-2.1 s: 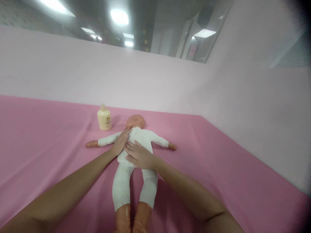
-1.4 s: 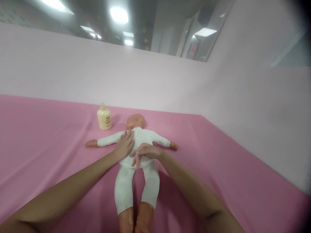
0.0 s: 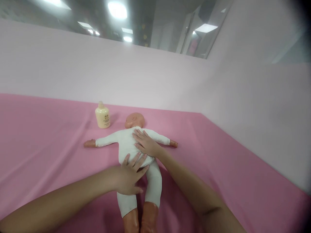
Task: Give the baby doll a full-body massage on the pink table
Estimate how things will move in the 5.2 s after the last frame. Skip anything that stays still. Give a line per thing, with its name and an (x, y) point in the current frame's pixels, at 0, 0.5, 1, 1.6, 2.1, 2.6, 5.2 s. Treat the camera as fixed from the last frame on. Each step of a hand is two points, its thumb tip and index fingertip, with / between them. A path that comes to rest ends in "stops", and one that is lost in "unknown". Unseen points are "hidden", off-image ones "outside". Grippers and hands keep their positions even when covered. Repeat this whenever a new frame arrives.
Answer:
left hand: (143, 192)/(150, 166) (139, 149)/(142, 142) (135, 138)/(132, 129) (142, 157)/(142, 146) (145, 207)/(155, 175) unknown
right hand: (134, 144)/(130, 136) (127, 162)/(119, 153) (126, 168)/(121, 178) (143, 132)/(136, 133) (133, 142)/(132, 133) (122, 162)/(116, 154) (146, 156)/(143, 157)

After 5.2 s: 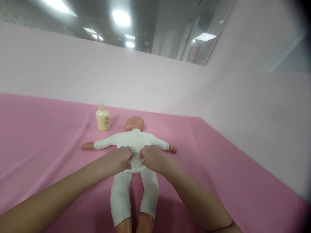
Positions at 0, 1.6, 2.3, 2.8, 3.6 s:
left hand: (137, 166)/(133, 161) (135, 161)/(131, 161) (131, 154)/(131, 155) (135, 153)/(135, 154) (135, 144)/(134, 142)
right hand: (145, 160)/(142, 161) (140, 161)/(141, 163) (140, 155)/(139, 152) (139, 153)/(138, 155) (140, 143)/(139, 141)

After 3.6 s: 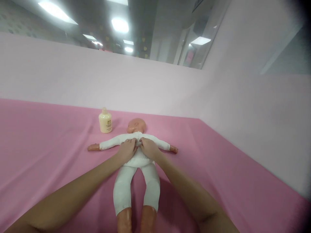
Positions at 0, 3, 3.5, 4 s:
left hand: (137, 145)/(136, 143) (128, 153)/(130, 146) unknown

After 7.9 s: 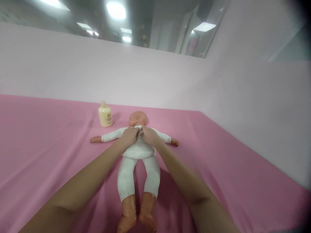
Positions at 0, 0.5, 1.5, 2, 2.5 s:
left hand: (136, 134)/(137, 134) (136, 131)/(137, 132) (134, 131)/(136, 129) (134, 143)/(134, 139) (131, 152)/(132, 150)

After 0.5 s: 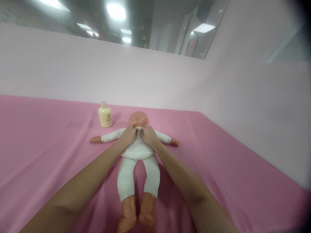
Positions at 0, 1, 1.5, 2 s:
left hand: (136, 131)/(137, 133) (134, 132)/(136, 130) (134, 143)/(133, 139) (131, 153)/(132, 150)

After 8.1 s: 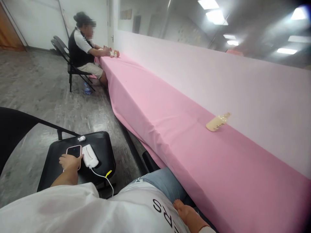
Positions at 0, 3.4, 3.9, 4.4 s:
baby doll in white outfit: (195, 223) hidden hidden outside
smartphone in pink case: (73, 156) hidden (92, 150) (92, 150)

